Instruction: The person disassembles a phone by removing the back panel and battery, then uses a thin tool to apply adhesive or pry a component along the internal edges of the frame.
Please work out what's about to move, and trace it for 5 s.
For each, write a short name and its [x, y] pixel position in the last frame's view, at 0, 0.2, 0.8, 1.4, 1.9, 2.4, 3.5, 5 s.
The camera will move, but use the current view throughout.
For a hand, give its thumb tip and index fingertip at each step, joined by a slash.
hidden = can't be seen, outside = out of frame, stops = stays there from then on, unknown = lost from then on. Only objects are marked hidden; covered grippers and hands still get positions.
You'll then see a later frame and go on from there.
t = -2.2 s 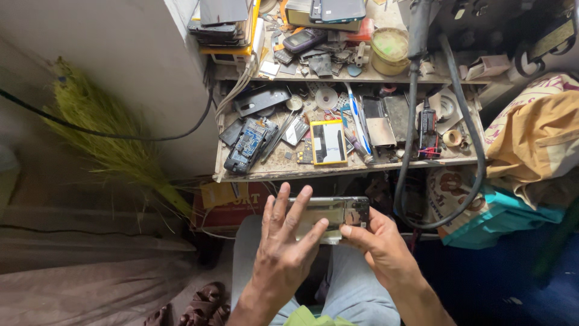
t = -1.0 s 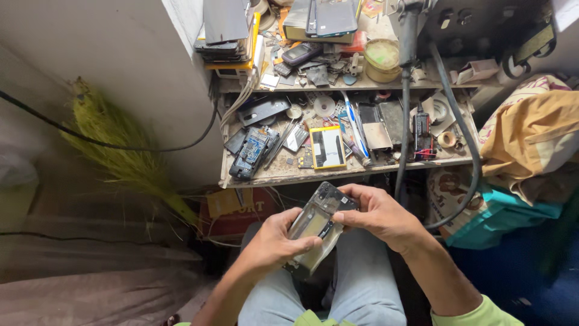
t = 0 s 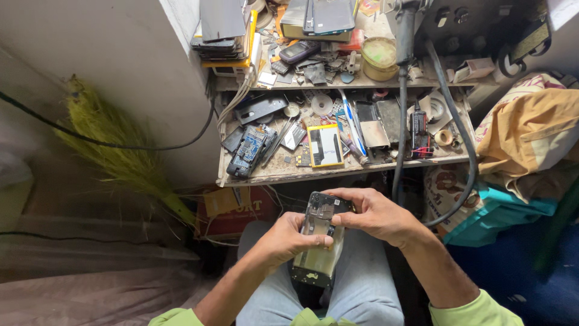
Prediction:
opened smartphone without back panel: [319, 238] [320, 240] [318, 239] [318, 240] [316, 245] [306, 244] [306, 239] [305, 234]
yellow-edged phone battery: [325, 146] [325, 146] [325, 146] [325, 146] [325, 146] [323, 145] [375, 256] [341, 241]
left hand: [330, 242]/[331, 233] [329, 241]/[332, 236] [329, 236]/[333, 233] [331, 230]/[335, 230] [326, 232]/[328, 229] [310, 230]/[312, 225] [307, 223]/[309, 219] [281, 215]/[303, 215]
right hand: [334, 220]/[319, 199] [335, 220]/[319, 199] [334, 220]/[320, 200] [334, 220]/[322, 202] [333, 215]/[322, 196] [320, 163]/[332, 113] [382, 242]/[366, 241] [347, 227]/[348, 208]

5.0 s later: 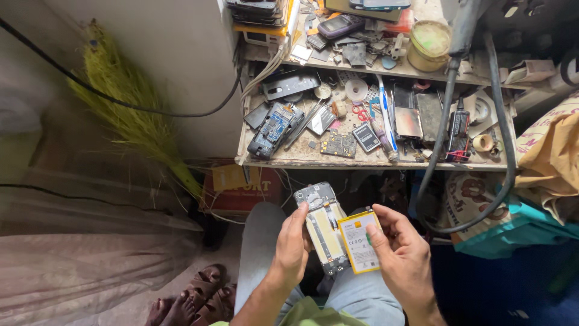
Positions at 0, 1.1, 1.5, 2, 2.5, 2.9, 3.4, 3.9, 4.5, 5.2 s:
opened smartphone without back panel: [325, 228] [330, 230] [331, 231] [320, 238] [317, 236] [315, 232] [314, 232] [320, 234] [321, 238] [320, 241]
yellow-edged phone battery: [364, 242] [392, 234] [390, 228] [344, 132] stops
thin metal pry tool: hidden hidden hidden hidden hidden hidden hidden [421, 128] [377, 202] [374, 195]
left hand: [302, 205]/[325, 208] [318, 224]/[329, 213] [316, 225]/[328, 213] [320, 232]/[320, 211] [317, 231]/[315, 211] [316, 227]/[312, 208] [315, 227]/[312, 210] [319, 231]/[315, 201] [319, 236]/[319, 201] [319, 238]/[316, 197]
right hand: [372, 228]/[375, 209] [404, 218]/[405, 200] [404, 211]/[404, 192] [351, 130]/[364, 111] [400, 148]/[411, 138] [402, 150]/[406, 145] [402, 148]/[408, 142] [418, 165]/[403, 154] [337, 216]/[333, 211] [338, 214]/[332, 210]

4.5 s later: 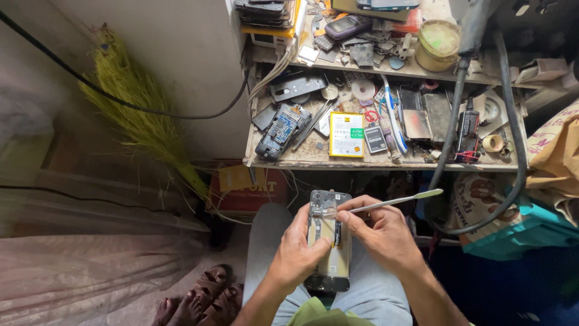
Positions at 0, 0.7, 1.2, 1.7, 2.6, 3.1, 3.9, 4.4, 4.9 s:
opened smartphone without back panel: [328, 240] [328, 242] [327, 243] [329, 245] [331, 234] [329, 225] [330, 225] [332, 229] [334, 232]
thin metal pry tool: [385, 204] [381, 197] [378, 222] [373, 195] [419, 239] [399, 284] [380, 301] [398, 287] [390, 278]
left hand: [326, 238]/[326, 202] [326, 240]/[322, 198] [326, 238]/[320, 201] [327, 244]/[325, 202] [315, 224]/[327, 201] [310, 216]/[323, 201] stops
right hand: [344, 218]/[340, 212] [345, 216]/[339, 212] [336, 226]/[335, 214] [345, 214]/[337, 212] [369, 240]/[364, 229] [353, 277]/[354, 263] [339, 278]/[341, 264] [354, 268]/[363, 261] [348, 260]/[355, 253]

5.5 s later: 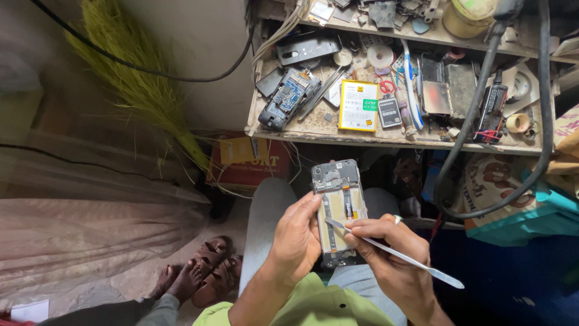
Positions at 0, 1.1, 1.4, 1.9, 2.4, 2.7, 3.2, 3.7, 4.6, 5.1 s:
opened smartphone without back panel: [342, 213] [348, 225] [348, 229] [349, 232] [349, 233] [349, 233] [351, 236] [348, 234] [348, 238] [338, 230]
thin metal pry tool: [392, 252] [412, 223] [414, 216] [410, 190] [402, 181] [417, 186] [404, 188] [411, 196] [411, 190] [471, 163]
left hand: [314, 195]/[336, 187] [328, 215]/[347, 195] [332, 230]/[349, 199] [333, 239]/[352, 195] [336, 242]/[353, 192] [335, 242]/[352, 191] [336, 241]/[355, 194] [335, 239]/[353, 195] [333, 238]/[353, 200] [328, 206]/[343, 207]
right hand: [351, 240]/[356, 231] [366, 216]/[369, 207] [367, 213]/[369, 205] [370, 204]/[370, 198] [375, 201]/[372, 196] [375, 203]/[374, 196] [367, 205]/[366, 199] [369, 210]/[368, 200] [375, 209]/[373, 206] [433, 162]/[421, 163]

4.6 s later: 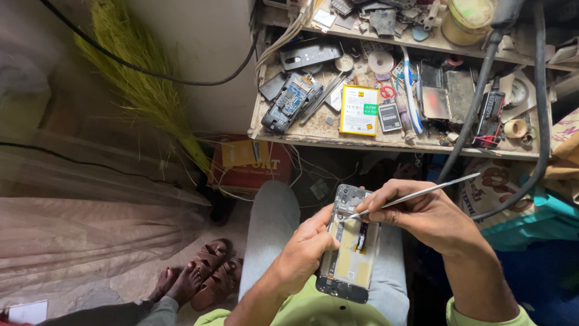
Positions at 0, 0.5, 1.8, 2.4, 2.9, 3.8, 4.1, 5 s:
opened smartphone without back panel: [349, 243] [339, 235] [331, 226] [333, 231] [335, 234] stops
thin metal pry tool: [412, 196] [472, 169] [409, 143] [388, 213] [390, 216] [397, 217] [397, 221] [395, 225]
left hand: [335, 242]/[355, 204] [330, 210]/[345, 212] [323, 219]/[332, 202] [326, 223]/[335, 203] [328, 227]/[337, 203] [330, 226]/[340, 199] stops
right hand: [377, 214]/[374, 211] [434, 168]/[422, 169] [405, 164]/[392, 170] [354, 216]/[351, 206] [357, 219]/[354, 210] [362, 222]/[360, 212] [361, 225]/[359, 215] [359, 227]/[359, 217]

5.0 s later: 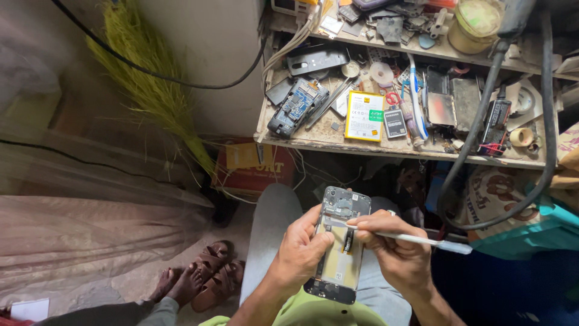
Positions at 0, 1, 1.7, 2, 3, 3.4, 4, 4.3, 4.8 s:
thin metal pry tool: [398, 236] [396, 242] [390, 249] [401, 241] [383, 259] [393, 252] [393, 251] [394, 248] [393, 239]
right hand: [361, 237]/[363, 227] [356, 241]/[358, 233] [351, 243]/[355, 235] [360, 241]/[362, 231] [344, 249]/[350, 239] [349, 241]/[355, 234] [348, 241]/[354, 234] [349, 242]/[353, 233] [355, 240]/[353, 233]

